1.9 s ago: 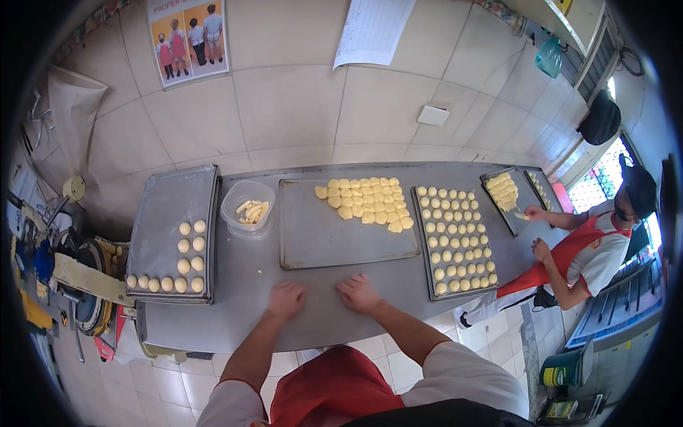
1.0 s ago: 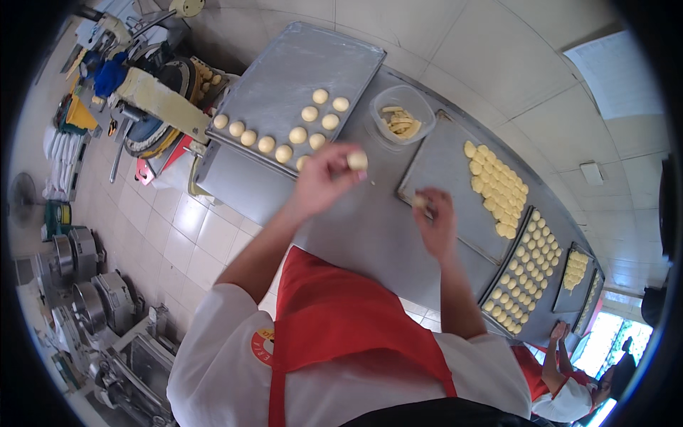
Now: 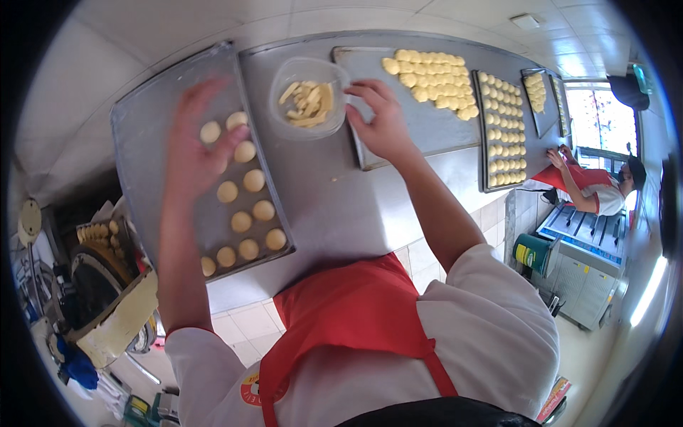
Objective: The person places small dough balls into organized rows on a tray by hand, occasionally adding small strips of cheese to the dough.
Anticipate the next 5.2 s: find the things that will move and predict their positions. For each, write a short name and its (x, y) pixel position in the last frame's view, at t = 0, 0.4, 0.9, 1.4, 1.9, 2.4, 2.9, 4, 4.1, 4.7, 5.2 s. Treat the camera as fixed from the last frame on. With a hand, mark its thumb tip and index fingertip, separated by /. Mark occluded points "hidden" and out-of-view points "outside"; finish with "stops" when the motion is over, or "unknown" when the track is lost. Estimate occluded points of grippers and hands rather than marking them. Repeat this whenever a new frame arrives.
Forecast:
small dough ball: hidden (390, 69) hidden hidden hidden hidden hidden (228, 136) (206, 105) (209, 97) (209, 97)
small dough ball: hidden (398, 78) (449, 191) hidden hidden hidden hidden (307, 122) (247, 98) (236, 86) (236, 86)
left hand: (244, 125)/(228, 81) (387, 79)/(387, 66) (348, 243)/(347, 235) (369, 224)/(370, 211) (386, 220)/(387, 213) (394, 201)/(395, 196) (379, 192)/(378, 186) (240, 146)/(220, 126) (217, 115)/(201, 93) (207, 108)/(204, 80) (416, 116)/(419, 98)
right hand: (348, 109)/(348, 91) (399, 87)/(399, 79) (444, 200)/(445, 192) (425, 199)/(422, 191) (417, 207)/(412, 200) (410, 199)/(406, 194) (408, 192)/(407, 188) (317, 129)/(298, 112) (257, 105)/(237, 89) (247, 99)/(234, 79) (459, 132)/(471, 119)

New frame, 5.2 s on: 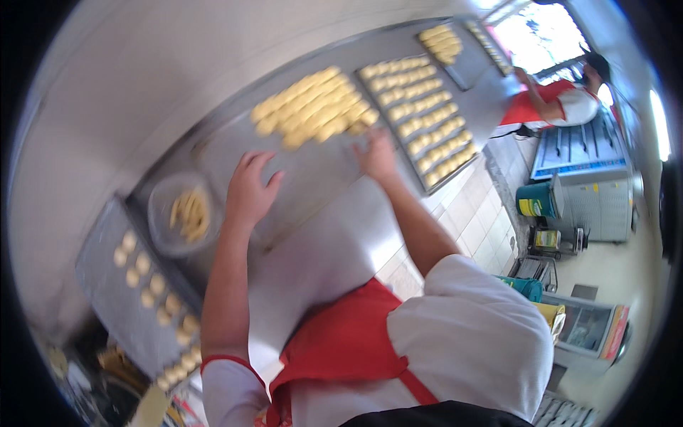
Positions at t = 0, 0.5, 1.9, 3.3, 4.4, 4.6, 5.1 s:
small dough ball: hidden (267, 226) (308, 275) hidden hidden hidden hidden
small dough ball: hidden (390, 148) (321, 210) (366, 222) (370, 222) (370, 221) hidden
left hand: (278, 174)/(271, 154) (257, 234)/(253, 224) (315, 270)/(298, 259) (314, 266)/(295, 254) (294, 269)/(287, 259) (317, 263)/(311, 250) (320, 240)/(316, 229)
right hand: (354, 145)/(360, 123) (390, 160)/(387, 154) (316, 199)/(311, 200) (368, 232)/(352, 222) (349, 208)/(340, 206) (351, 241)/(343, 239) (335, 221)/(326, 220)

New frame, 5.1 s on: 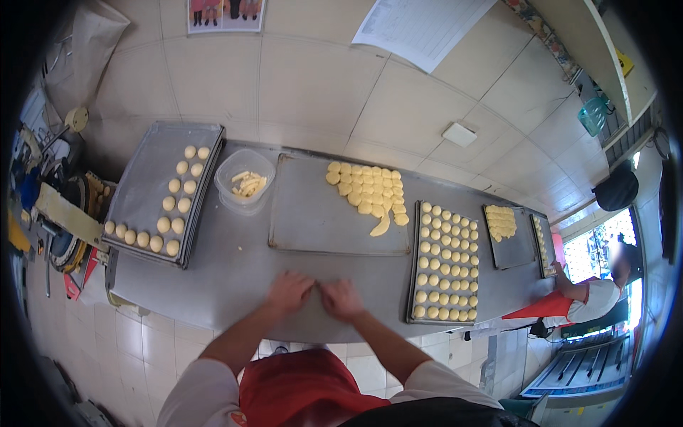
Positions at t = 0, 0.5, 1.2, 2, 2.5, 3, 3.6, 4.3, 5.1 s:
small dough ball: hidden hidden (276, 286) (204, 145) (197, 140) stops
small dough ball: hidden hidden (354, 299) (215, 144) stops
small dough ball: hidden hidden hidden hidden hidden (368, 240) (277, 269) hidden hidden
left hand: (307, 291)/(312, 282) (299, 277)/(299, 274) (285, 290)/(280, 278) (206, 150)/(209, 138) (198, 129)/(203, 112) (348, 238)/(353, 221) (278, 279)/(279, 264) (257, 296)/(261, 286) (279, 280)/(282, 274)
right hand: (328, 291)/(323, 283) (337, 288)/(333, 279) (352, 299)/(352, 289) (217, 149)/(214, 140) (253, 167)/(256, 154) (368, 234)/(374, 231) (437, 215)/(445, 209) (354, 290)/(353, 282) (334, 280)/(332, 272)

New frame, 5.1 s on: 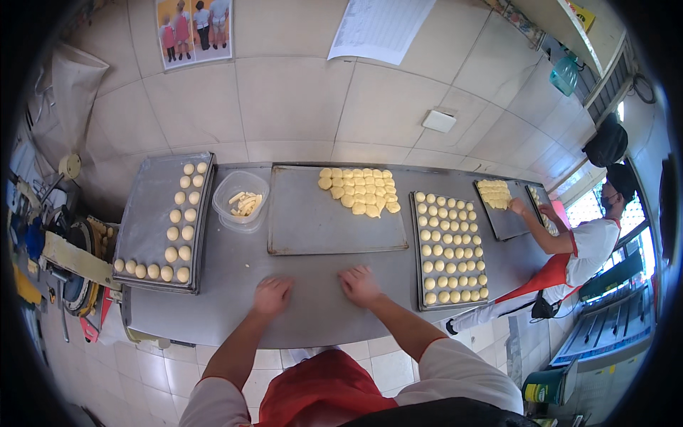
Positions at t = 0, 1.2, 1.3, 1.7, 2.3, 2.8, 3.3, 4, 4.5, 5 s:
small dough ball: hidden (268, 296) (242, 270) (192, 155) hidden hidden hidden hidden hidden (196, 159)
small dough ball: hidden (348, 297) (325, 277) (207, 157) hidden hidden hidden hidden hidden (203, 157)
left hand: (290, 290)/(292, 285) (275, 301)/(267, 290) (250, 277)/(241, 263) (198, 157)/(194, 147) (171, 183)/(169, 170) (181, 248)/(184, 235) (188, 230)/(191, 215) (193, 193)/(195, 178) (193, 182)/(195, 166) (197, 173)/(200, 162)
right hand: (343, 282)/(339, 275) (346, 304)/(343, 292) (326, 286)/(322, 273) (210, 163)/(212, 150) (201, 188)/(207, 179) (195, 240)/(193, 229) (201, 227)/(199, 213) (202, 192)/(204, 180) (204, 181)/(207, 168) (208, 171)/(209, 161)

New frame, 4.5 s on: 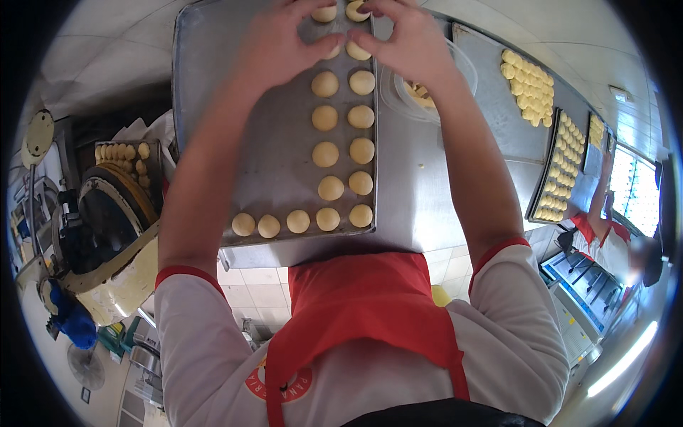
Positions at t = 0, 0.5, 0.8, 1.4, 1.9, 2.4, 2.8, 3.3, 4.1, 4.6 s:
left hand: (332, 34)/(335, 3) (332, 15)/outside (330, 4)/outside (297, 81)/(302, 55) (537, 180)/(539, 165) (446, 191)/(443, 182) (453, 204)/(456, 190) (446, 193)/(449, 181) (458, 205)/(460, 198) (459, 184)/(460, 179)
right hand: (362, 36)/(364, 11) (364, 14)/outside (360, 2)/outside (510, 122)/(524, 109) (535, 172)/(539, 160) (561, 142)/(565, 139) (476, 218)/(478, 212) (485, 197)/(486, 187) (484, 202)/(484, 196) (479, 196)/(479, 192)

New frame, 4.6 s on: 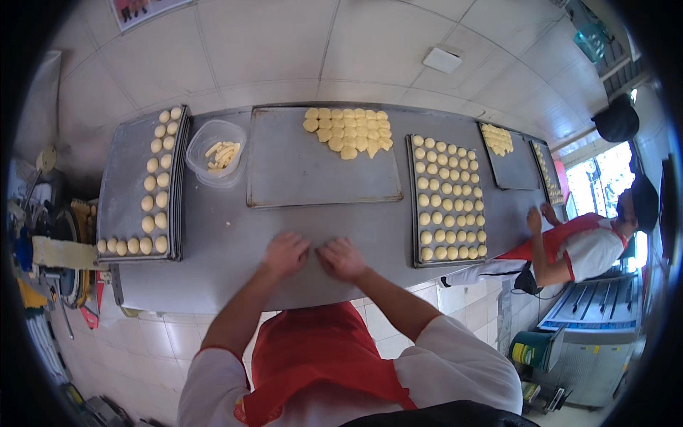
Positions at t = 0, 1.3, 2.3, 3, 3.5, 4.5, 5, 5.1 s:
small dough ball: hidden (149, 223) (135, 226) stops
small dough piece: (349, 153) hidden hidden (347, 155) (284, 222) hidden hidden hidden
left hand: (300, 249)/(301, 245) (134, 236)/(135, 221) (112, 250)/(111, 238) (257, 223)/(258, 198) (275, 238)/(272, 225) (279, 256)/(282, 246) (279, 245)/(280, 240) (269, 255)/(270, 250)
right hand: (326, 257)/(322, 252) (147, 231)/(139, 218) (128, 231)/(125, 223) (339, 166)/(345, 157) (386, 151)/(386, 140) (318, 261)/(313, 252) (320, 252)/(313, 240) (332, 253)/(326, 241)

